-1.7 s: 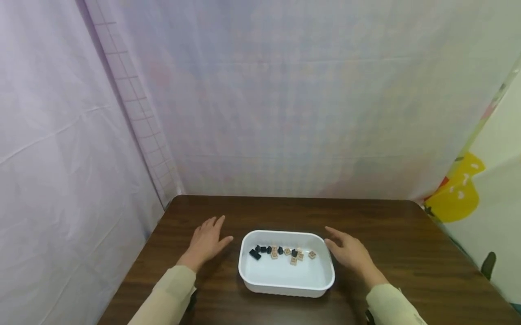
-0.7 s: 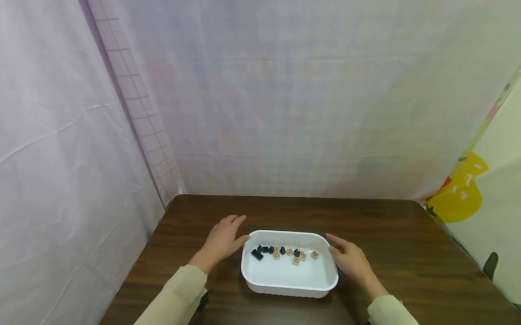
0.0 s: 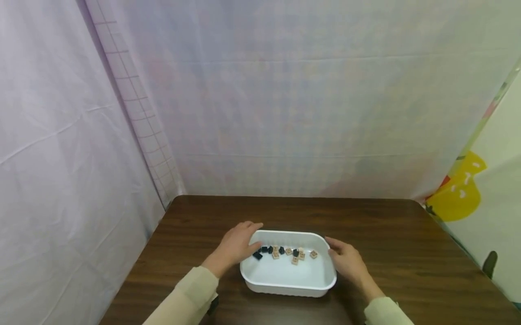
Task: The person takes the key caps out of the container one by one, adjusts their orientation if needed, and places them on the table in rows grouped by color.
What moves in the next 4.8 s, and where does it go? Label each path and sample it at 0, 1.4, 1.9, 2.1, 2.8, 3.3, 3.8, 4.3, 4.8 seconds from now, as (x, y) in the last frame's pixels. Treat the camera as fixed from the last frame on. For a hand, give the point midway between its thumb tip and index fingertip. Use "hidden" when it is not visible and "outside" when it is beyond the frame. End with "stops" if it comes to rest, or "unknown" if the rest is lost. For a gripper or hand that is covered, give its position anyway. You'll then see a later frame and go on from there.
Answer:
black key cap: (282, 251) (282, 251) (284, 254) (285, 254) (263, 230) (235, 227) (225, 239) stops
left hand: (270, 232) (286, 253) (286, 252) (287, 252) (273, 229) (245, 225) (235, 238) stops

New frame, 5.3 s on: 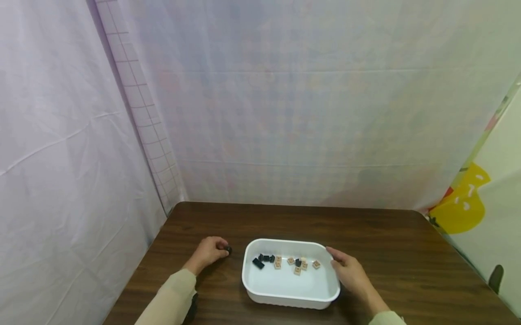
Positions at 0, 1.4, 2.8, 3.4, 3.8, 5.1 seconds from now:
black key cap: (272, 259) (272, 259) (271, 258) (274, 256) (273, 250) (218, 234)
left hand: (236, 247) (279, 240) (281, 253) (283, 256) (282, 248) (227, 233)

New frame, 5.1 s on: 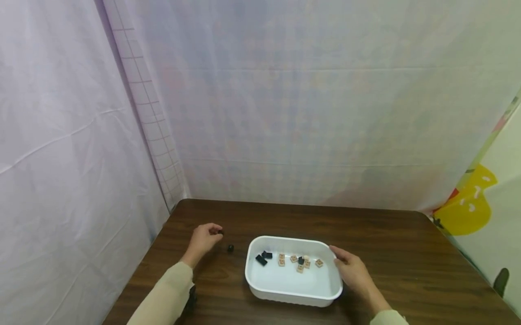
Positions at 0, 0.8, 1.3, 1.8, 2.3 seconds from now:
black key cap: (221, 232) (225, 247) (226, 247) (226, 247) hidden
left hand: (230, 231) (232, 244) (233, 245) (234, 240) (255, 234)

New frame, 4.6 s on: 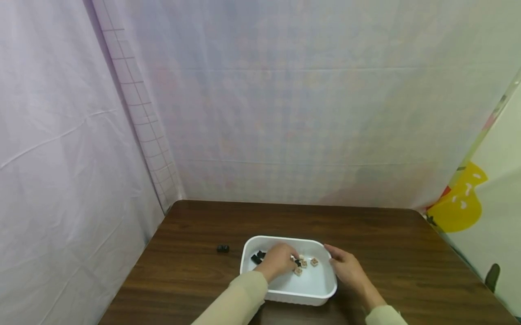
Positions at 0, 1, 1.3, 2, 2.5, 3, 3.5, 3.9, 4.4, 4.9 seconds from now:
black key cap: (297, 262) (290, 251) (285, 247) (253, 226) (217, 229) (210, 241) (214, 246) (215, 246) hidden hidden
left hand: (303, 261) (298, 252) (294, 247) (263, 225) (229, 229) (221, 241) (224, 246) (224, 245) (225, 240) (246, 235)

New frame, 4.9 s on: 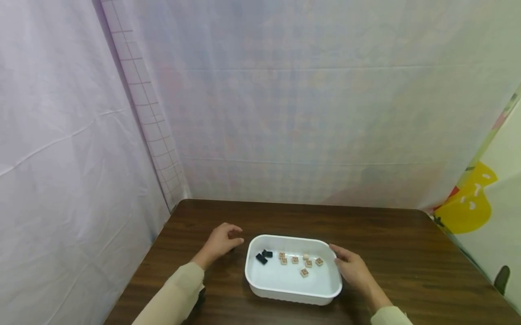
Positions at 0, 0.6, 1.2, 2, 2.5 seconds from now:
black key cap: (265, 253) (265, 253) (264, 251) (267, 243) (254, 225)
left hand: (250, 234) (273, 244) (273, 252) (275, 243) (263, 223)

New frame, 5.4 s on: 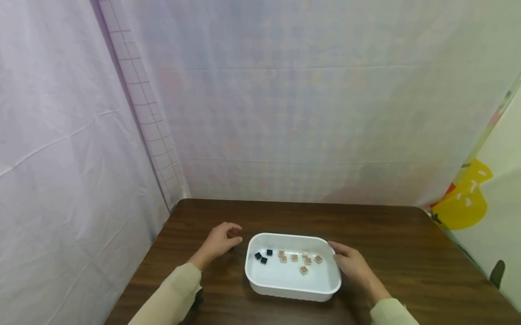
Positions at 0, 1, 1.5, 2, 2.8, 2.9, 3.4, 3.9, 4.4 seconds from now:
black key cap: (258, 255) (259, 256) (260, 256) (260, 257) (261, 252) (261, 251) (262, 248) (263, 233) (243, 226)
left hand: (249, 232) (272, 254) (271, 258) (269, 260) (266, 259) (266, 259) (271, 248) (273, 231) (254, 225)

